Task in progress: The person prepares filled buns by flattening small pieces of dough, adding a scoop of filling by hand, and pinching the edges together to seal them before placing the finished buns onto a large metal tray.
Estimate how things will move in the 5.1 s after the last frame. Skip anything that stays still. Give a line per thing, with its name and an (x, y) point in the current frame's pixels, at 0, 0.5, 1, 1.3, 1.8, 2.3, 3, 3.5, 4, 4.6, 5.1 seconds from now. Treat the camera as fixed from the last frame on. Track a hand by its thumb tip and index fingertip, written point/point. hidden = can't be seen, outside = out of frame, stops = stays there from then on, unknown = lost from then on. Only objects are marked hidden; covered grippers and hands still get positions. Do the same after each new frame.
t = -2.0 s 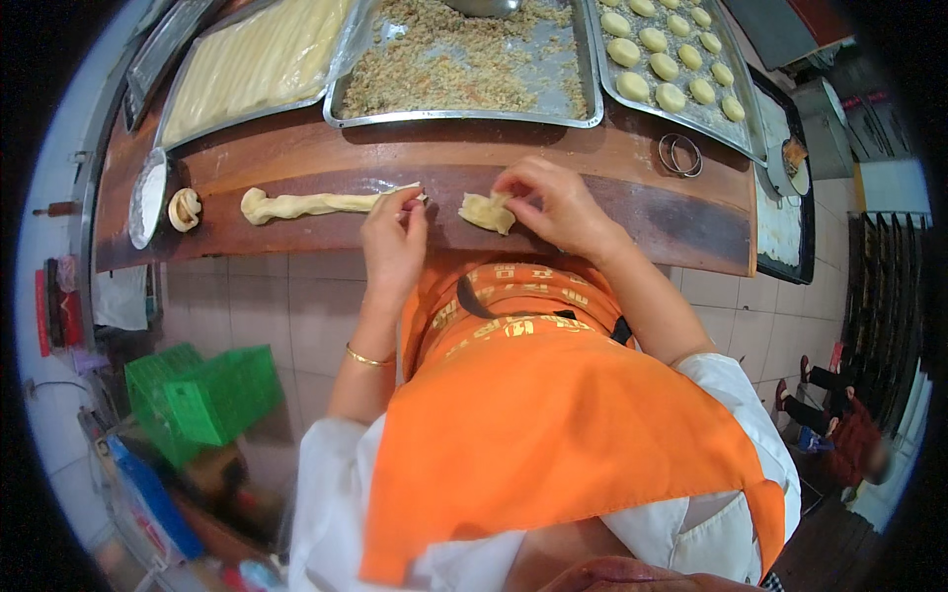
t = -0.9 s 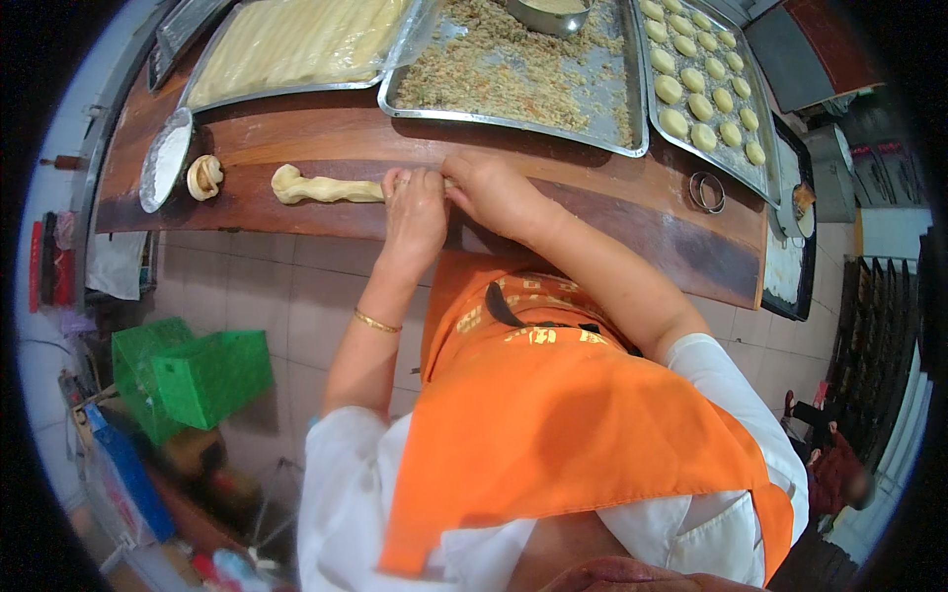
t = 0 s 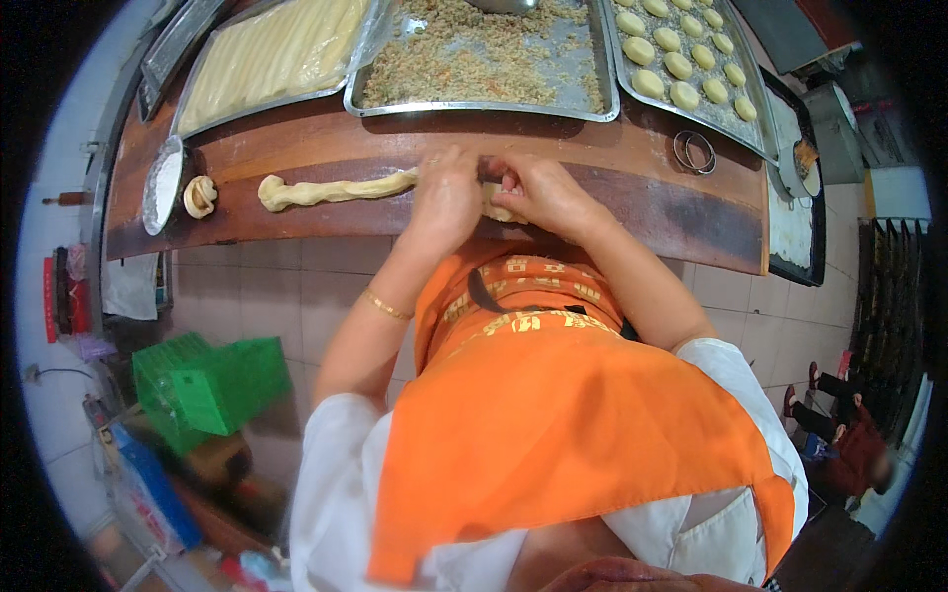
dough piece for a bun: (498, 204) (517, 221) (517, 217) (518, 215) (518, 211) (468, 163) (468, 159) (462, 162) (453, 133) (469, 62) (479, 40)
handful of filling: hidden hidden hidden hidden hidden hidden (495, 54) (500, 52) (491, 59) (480, 68) (492, 66)
left hand: (472, 182)/(477, 150) (551, 176)/(553, 133) (557, 187)/(568, 138) (556, 182)/(550, 139) (506, 203)/(504, 188) (454, 160)/(485, 140) (458, 153)/(481, 137) (451, 160)/(471, 142) (450, 125)/(468, 117) (460, 49)/(474, 47) (473, 44)/(481, 40)
right hand: (501, 192)/(495, 168) (602, 155)/(600, 132) (615, 165)/(608, 149) (561, 138)/(555, 124) (529, 96)/(533, 76) (463, 92)/(452, 64) (497, 13)/(475, 34) (496, 16)/(486, 40) (509, 15)/(505, 43) (485, 55)/(473, 28) (493, 62)/(487, 40)

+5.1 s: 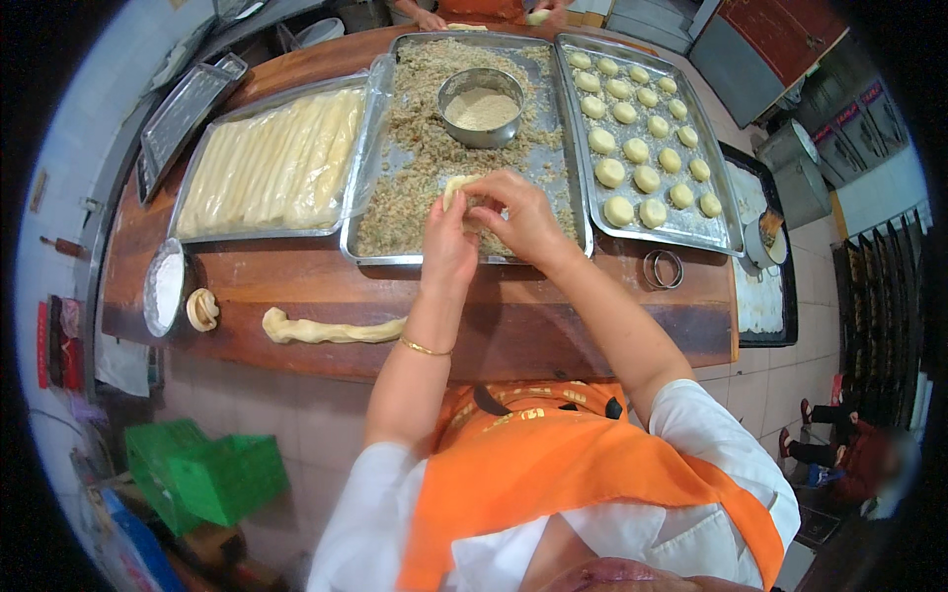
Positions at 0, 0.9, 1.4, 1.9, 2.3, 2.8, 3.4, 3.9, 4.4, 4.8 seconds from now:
dough piece for a bun: (464, 198) (480, 232) (471, 243) (471, 265) (477, 268) (481, 281) (508, 292) (524, 299) (534, 308) (525, 306)
left hand: (457, 192)/(464, 185) (441, 194)/(464, 204) (442, 216)/(459, 209) (448, 234)/(471, 230) (438, 239)/(475, 231) (442, 249)/(486, 235) (469, 264)/(500, 249) (489, 285)/(517, 272) (497, 287)/(524, 287) (500, 282)/(528, 281)
right hand: (476, 213)/(470, 191) (475, 221)/(475, 184) (472, 238)/(458, 198) (471, 265)/(449, 212) (479, 264)/(454, 222) (474, 325)/(459, 244) (484, 304)/(475, 256) (499, 303)/(479, 274) (500, 314)/(481, 265) (521, 281)/(492, 279)

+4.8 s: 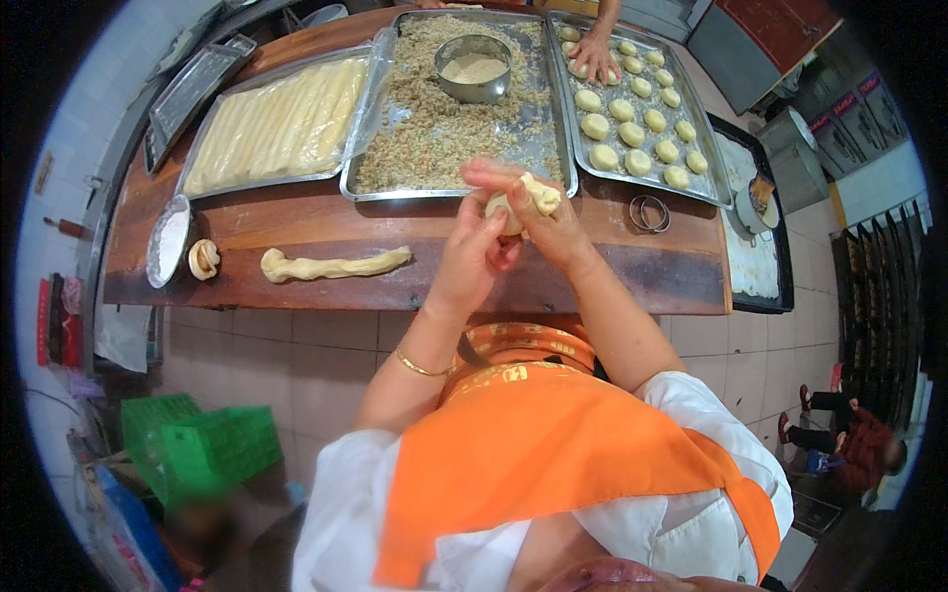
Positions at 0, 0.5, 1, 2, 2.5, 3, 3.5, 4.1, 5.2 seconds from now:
dough piece for a bun: (508, 213) (504, 218) (511, 223) (518, 223) (523, 217) (494, 218) (489, 221) (487, 219) (476, 245)
small dough scrap: (542, 195) (541, 196) (550, 203) (563, 192) (568, 180) (540, 192) (532, 197) (528, 200) (535, 211)
left hand: (484, 188)/(512, 195) (480, 195)/(516, 199) (478, 201)/(519, 208) (496, 208)/(521, 218) (523, 215)/(527, 210) (479, 206)/(491, 196) (465, 201)/(492, 204) (460, 195)/(495, 201) (493, 261)/(488, 230)
right hand: (503, 185)/(477, 190) (508, 185)/(473, 185) (527, 187)/(470, 190) (535, 177)/(473, 196) (547, 163)/(483, 184) (518, 202)/(524, 199) (516, 207)/(518, 202) (515, 209)/(515, 200) (524, 228)/(519, 212)

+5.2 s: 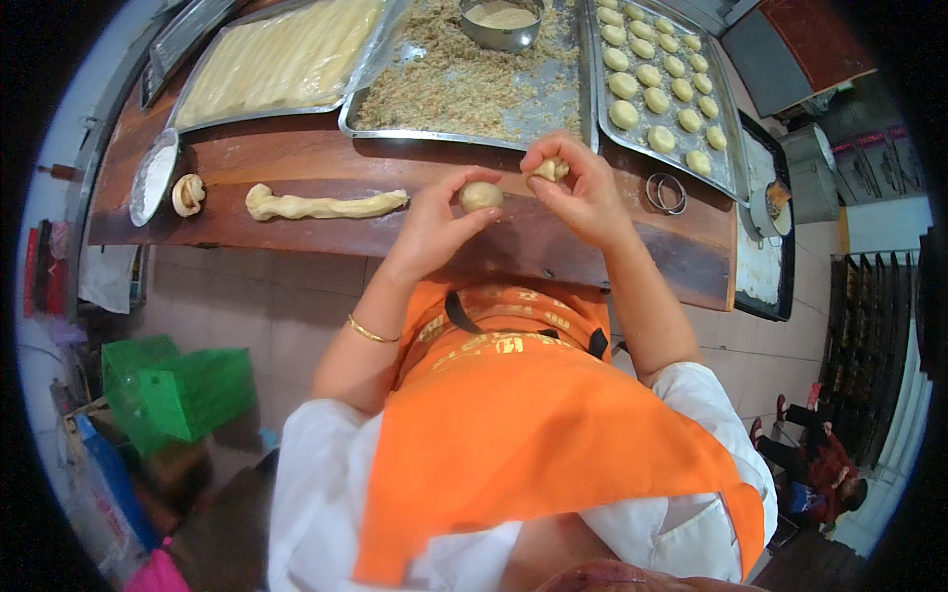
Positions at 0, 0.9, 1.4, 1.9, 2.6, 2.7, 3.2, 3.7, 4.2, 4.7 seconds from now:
dough piece for a bun: (480, 197) (471, 212) (467, 218) (496, 201) (708, 168) (711, 168) (716, 171) stops
small dough scrap: (551, 169) (530, 210) stops
left hand: (497, 217)/(494, 183) (485, 177)/(474, 159) (483, 227)/(461, 185) (462, 172)/(493, 171) (495, 173)/(509, 172) (486, 175)/(503, 176) (509, 199)/(518, 199) (432, 204)/(437, 191) (362, 220)/(361, 195) (340, 215)/(339, 197)
right hand: (535, 185)/(532, 167) (561, 212)/(559, 197) (568, 221)/(564, 212) (506, 227)/(508, 169) (705, 173)/(717, 156) (703, 171)/(716, 155) (679, 165)/(690, 154) (693, 144)/(695, 138) (482, 209)/(480, 199) (373, 205)/(375, 191)

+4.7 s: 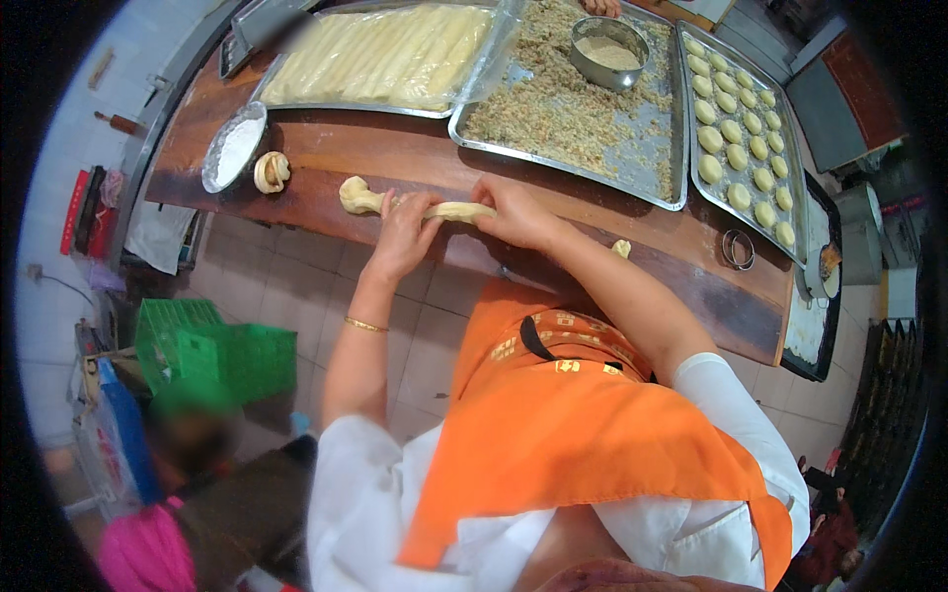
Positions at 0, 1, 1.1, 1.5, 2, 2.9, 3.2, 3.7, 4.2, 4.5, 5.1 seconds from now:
long dough rope: (415, 209) (391, 207) stops
dough wrapper piece: hidden (509, 209) (516, 210) (529, 232) (555, 246) (550, 242) (556, 256) (554, 249) (552, 242) (549, 243) (575, 257)
left hand: (437, 222)/(439, 204) (461, 226)/(453, 193) (475, 219)/(463, 180) (527, 228)/(521, 216) (543, 252)/(548, 240) (537, 191)/(539, 175) (584, 207)/(604, 165) (593, 217)/(615, 177) (539, 227)/(542, 194) (543, 233)/(539, 220) (578, 250)/(583, 237)
right hand: (472, 219)/(475, 205) (501, 200)/(486, 207) (513, 219)/(499, 211) (547, 240)/(549, 227) (618, 235)/(618, 224) (568, 214)/(567, 193) (626, 211)/(626, 191) (650, 229)/(648, 211) (651, 254)/(646, 242) (640, 257)/(633, 249) (641, 253)/(634, 246)

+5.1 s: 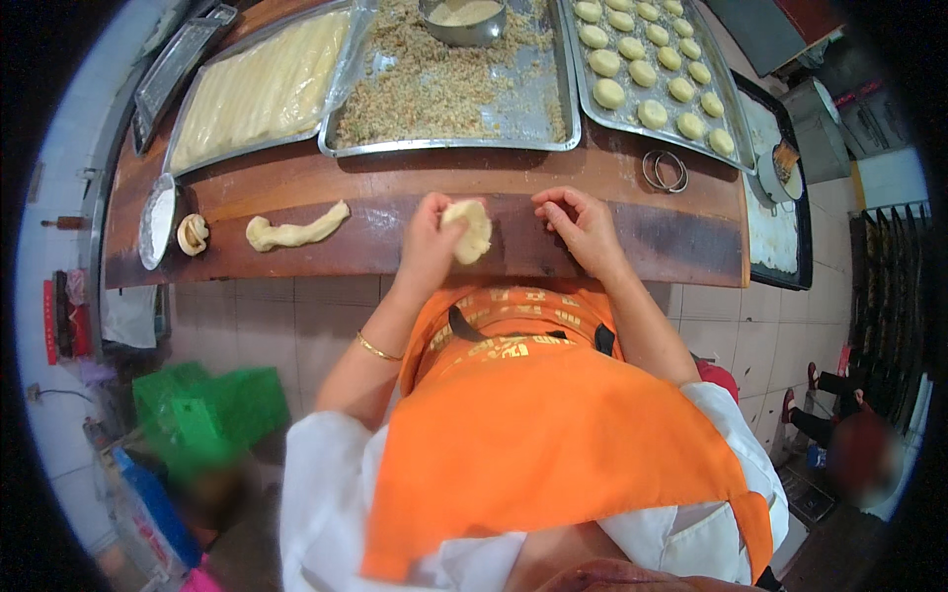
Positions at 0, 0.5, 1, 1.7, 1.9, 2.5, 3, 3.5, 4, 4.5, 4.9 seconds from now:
dough wrapper piece: (468, 231) (426, 223) (422, 227) (418, 231) (421, 232) (420, 231) (414, 199) (448, 101) (447, 94) (454, 84) (456, 95)
handful of filling: hidden hidden hidden hidden (458, 92) (473, 76) (461, 84) (449, 93) (454, 95) (459, 97) (464, 98)
left hand: (467, 223)/(470, 208) (414, 206)/(422, 192) (409, 213)/(417, 199) (406, 214)/(413, 200) (409, 214)/(416, 200) (410, 215)/(416, 200) (402, 176)/(414, 168) (427, 85)/(447, 79) (447, 79)/(454, 73) (436, 71)/(460, 61) (433, 72)/(460, 68)
right hand: (546, 204)/(537, 199) (478, 71)/(480, 55) (423, 110)/(405, 83) (447, 98)/(457, 104) (451, 65)/(449, 89) (483, 43)/(456, 65) (500, 40)/(490, 65) (455, 91)/(446, 66) (462, 95)/(456, 75) (469, 87)/(466, 69) (467, 93)/(458, 71)

